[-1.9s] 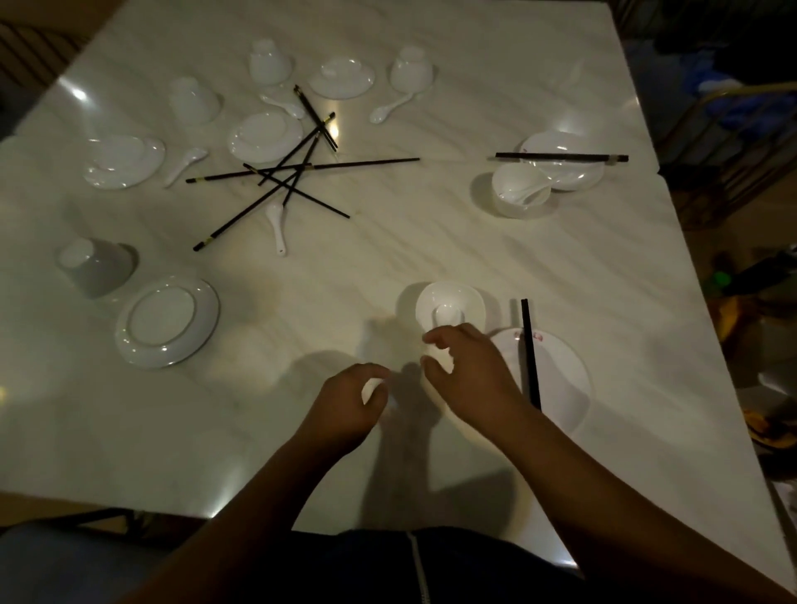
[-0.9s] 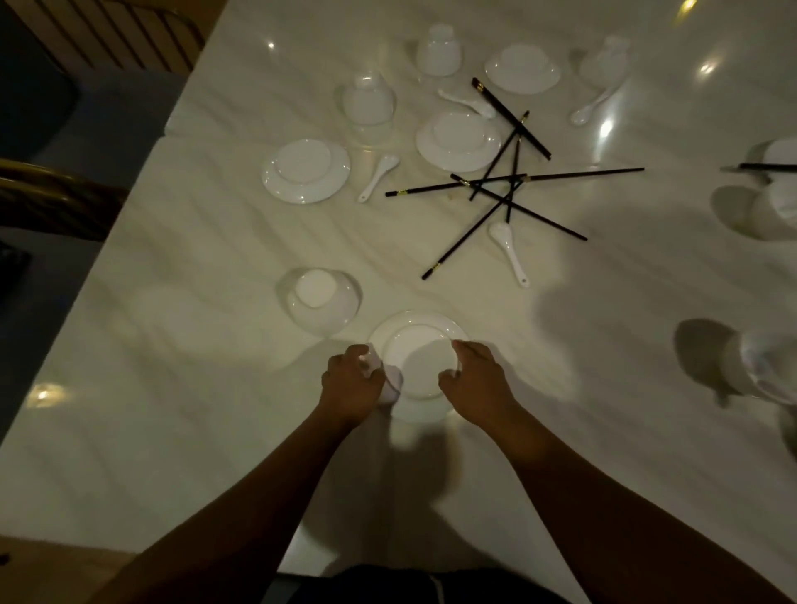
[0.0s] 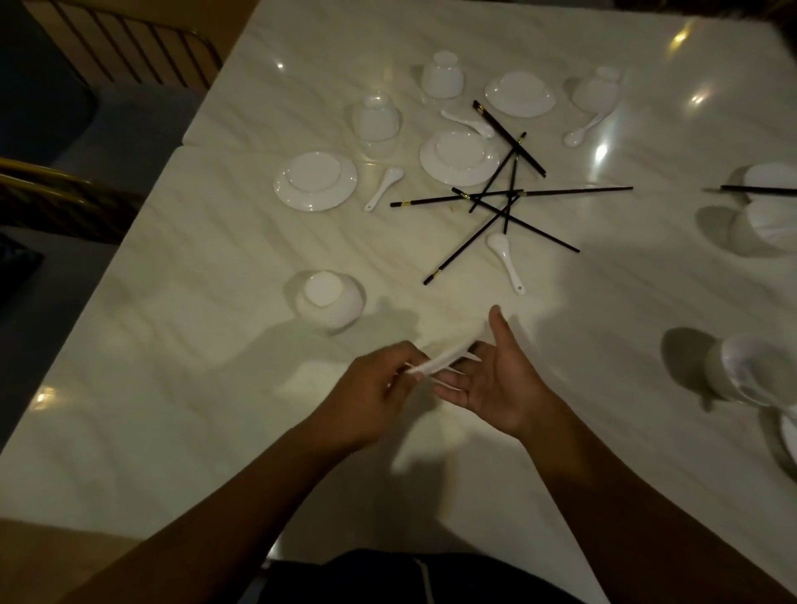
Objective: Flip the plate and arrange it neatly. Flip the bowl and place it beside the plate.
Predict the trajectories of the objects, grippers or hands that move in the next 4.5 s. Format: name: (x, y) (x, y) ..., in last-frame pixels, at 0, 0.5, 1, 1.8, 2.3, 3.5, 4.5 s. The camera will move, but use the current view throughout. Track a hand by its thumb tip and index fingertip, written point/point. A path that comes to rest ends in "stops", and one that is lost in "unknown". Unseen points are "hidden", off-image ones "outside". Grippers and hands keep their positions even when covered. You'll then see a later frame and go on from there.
white plate with red lettering: (448, 352) (323, 383) (283, 408) (294, 394) (299, 384) stops
small white bowl: (329, 300) (329, 300) (329, 300) (329, 300) (329, 300) (328, 270) (228, 303)
left hand: (422, 366)/(427, 373) (251, 370)/(273, 375) (271, 347)/(284, 349) (242, 364)/(245, 366) (240, 357)/(259, 348) (249, 319)/(259, 304) (197, 277)/(212, 285)
right hand: (483, 313)/(443, 337) (363, 394)/(352, 383) (321, 367)/(315, 361) (321, 419)/(337, 394) (332, 405)/(349, 386) (304, 272)/(344, 240) (289, 282)/(295, 303)

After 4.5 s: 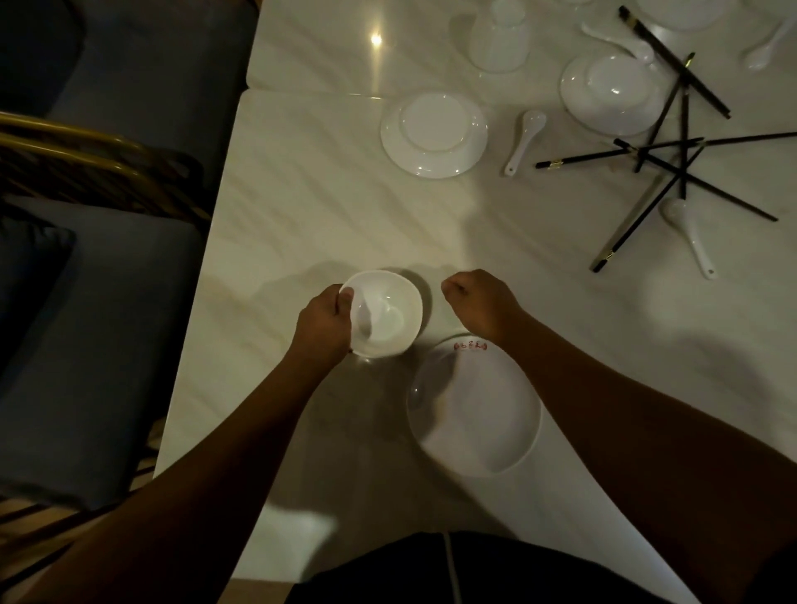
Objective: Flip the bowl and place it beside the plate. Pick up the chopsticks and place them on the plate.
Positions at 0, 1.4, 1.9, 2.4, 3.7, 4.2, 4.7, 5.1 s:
black chopstick with gold band: (619, 153) (619, 153) (619, 153) (631, 150) (465, 377) (472, 389) stops
black chopstick with gold band: (649, 208) (649, 208) (649, 208) (653, 209) (497, 390) (479, 390) stops
left hand: (345, 285)/(351, 290) (423, 378)/(407, 373) (545, 284)/(539, 276) (579, 170)/(576, 146) (471, 426)/(469, 425) (470, 432)/(470, 434) (471, 404)/(461, 391) (492, 252)/(490, 252)
right hand: (447, 282)/(457, 308) (542, 382)/(540, 388) (646, 252)/(644, 266) (643, 220)/(647, 233) (499, 404)/(499, 406) (478, 405)/(477, 417) (486, 388)/(488, 389) (551, 291)/(548, 286)

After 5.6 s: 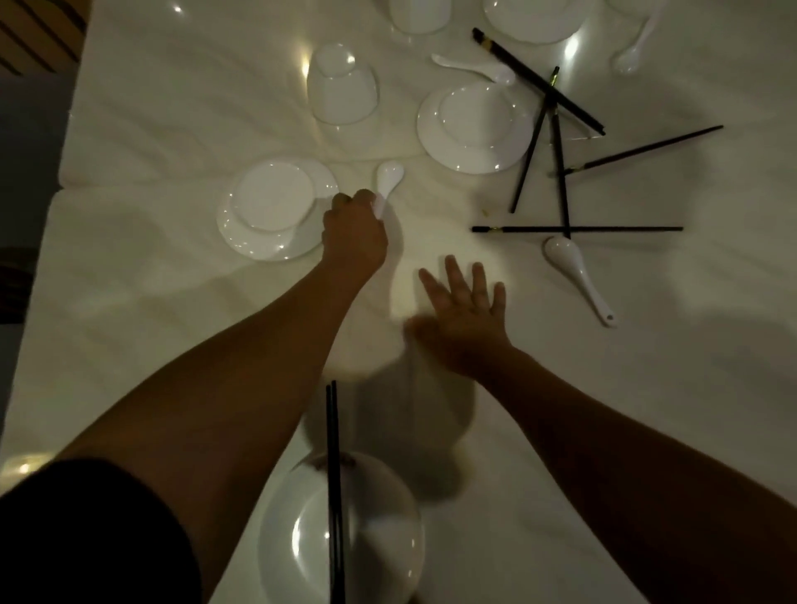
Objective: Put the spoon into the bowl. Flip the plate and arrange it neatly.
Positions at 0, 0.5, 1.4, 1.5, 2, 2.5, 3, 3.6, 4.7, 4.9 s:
white ceramic spoon: (386, 187) (376, 221) (185, 489) (190, 499) (188, 488) stops
left hand: (376, 215)/(363, 197) (365, 248)/(364, 266) (173, 515)/(175, 531) (171, 513)/(161, 525) (167, 499)/(146, 516) (76, 561)/(88, 564) outside outside (98, 239)/(122, 234) (159, 174)/(180, 172)
right hand: (408, 316)/(423, 265) (410, 316)/(427, 265) (282, 425)/(281, 396) (272, 429)/(278, 402) (281, 438)/(273, 413) (165, 464)/(164, 431) outside outside/(31, 509) (110, 294)/(156, 293) (174, 208)/(229, 220)

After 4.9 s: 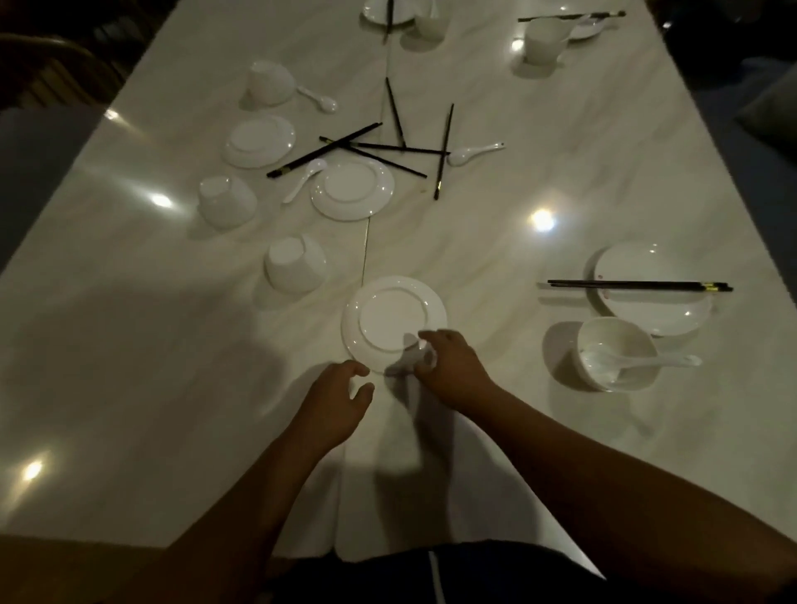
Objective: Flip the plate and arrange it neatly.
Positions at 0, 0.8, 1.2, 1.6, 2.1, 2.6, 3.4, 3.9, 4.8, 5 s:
white plate with red lettering: (394, 324) (359, 344) (357, 349) (358, 353) (383, 317) (335, 384) (349, 428) (346, 427) (354, 396) (354, 395)
left hand: (371, 383)/(367, 371) (312, 337)/(297, 323) (320, 340)/(315, 335) (312, 336)/(317, 343) (304, 308)/(313, 316) (279, 343)/(294, 343) (284, 414)/(287, 423) (283, 411)/(283, 409) (294, 378)/(296, 372) (297, 356)/(293, 351)
right hand: (412, 365)/(416, 339) (340, 376)/(376, 340) (342, 391)/(368, 348) (343, 399)/(373, 353) (395, 337)/(396, 318) (352, 379)/(354, 380) (392, 407)/(395, 402) (387, 405)/(394, 395) (393, 374)/(401, 368) (392, 358)/(401, 362)

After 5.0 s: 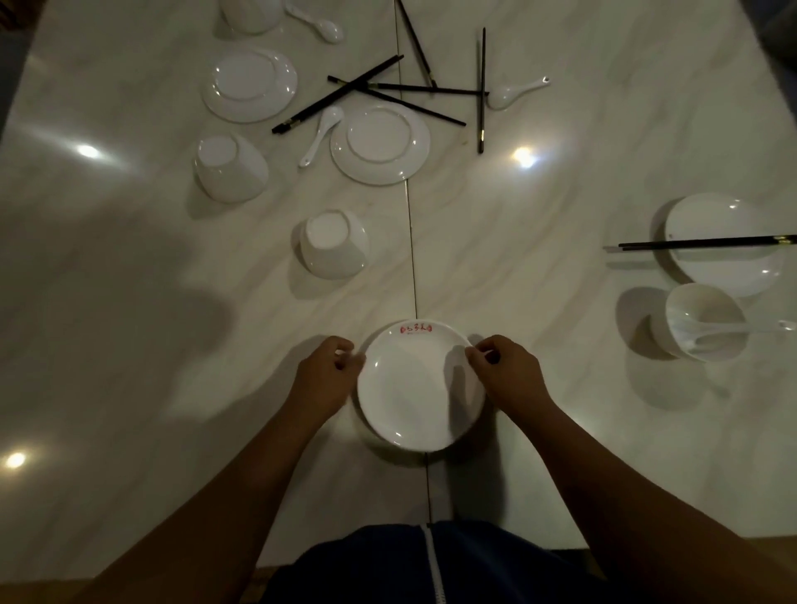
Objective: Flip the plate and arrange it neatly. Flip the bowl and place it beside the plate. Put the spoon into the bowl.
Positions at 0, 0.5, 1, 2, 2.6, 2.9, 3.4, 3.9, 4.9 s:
small white bowl: (333, 243) (340, 236) (329, 247) (317, 316) stops
white ceramic spoon: (320, 133) (320, 133) (320, 133) (320, 133) (320, 133) (320, 133) (322, 129) (296, 182) (307, 338)
left hand: (362, 355)/(353, 348) (363, 260)/(344, 205) (341, 247)/(323, 203) (275, 303)/(291, 307) (257, 268)/(271, 270) (302, 228)/(303, 227) (309, 158)/(300, 151) (288, 221)/(290, 229) (308, 362)/(314, 369)
right hand: (470, 347)/(475, 348) (433, 283)/(448, 249) (397, 242)/(407, 234) (361, 283)/(350, 293) (376, 247)/(370, 259) (396, 198)/(398, 197) (407, 206)/(416, 185) (392, 228)/(402, 200) (373, 293)/(377, 270)

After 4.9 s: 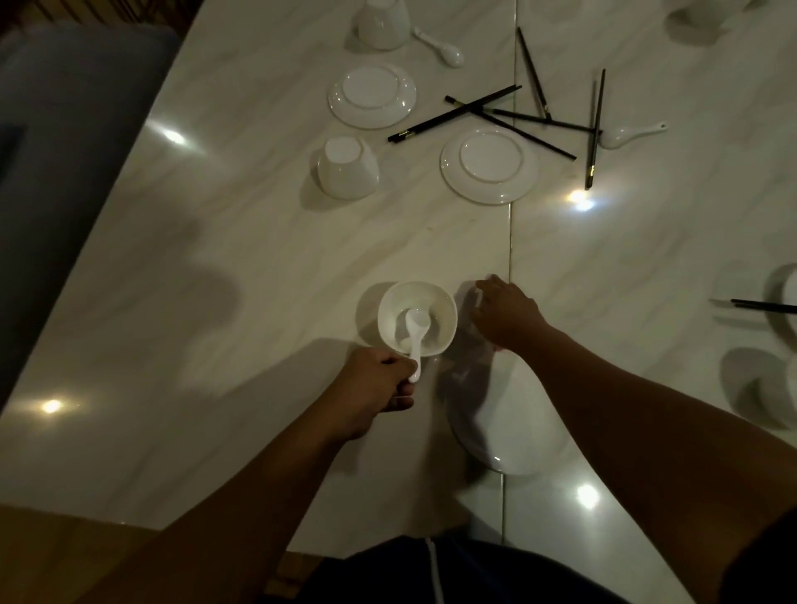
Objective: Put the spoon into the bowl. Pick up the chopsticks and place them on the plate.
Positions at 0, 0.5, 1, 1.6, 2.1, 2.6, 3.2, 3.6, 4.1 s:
black chopstick with gold band: (533, 75) (533, 75) (533, 75) (538, 63) (579, 61) (551, 255) (516, 405) (513, 423) (516, 422)
black chopstick with gold band: (595, 128) (595, 128) (595, 128) (606, 127) (635, 94) (589, 263) (523, 407) (517, 418) (518, 421)
left hand: (415, 362)/(420, 370) (466, 281)/(459, 287) (568, 189)/(556, 186) (546, 104)/(541, 109) (572, 106)/(566, 84) (545, 323)/(543, 323) (502, 461)/(501, 459) (503, 477)/(498, 472) (500, 473)/(509, 441)
right hand: (472, 306)/(475, 285) (537, 286)/(539, 269) (617, 169)/(618, 170) (602, 146)/(599, 157) (618, 143)/(611, 158) (570, 322)/(577, 325) (516, 452)/(518, 449) (509, 460)/(513, 459) (512, 458)/(509, 439)

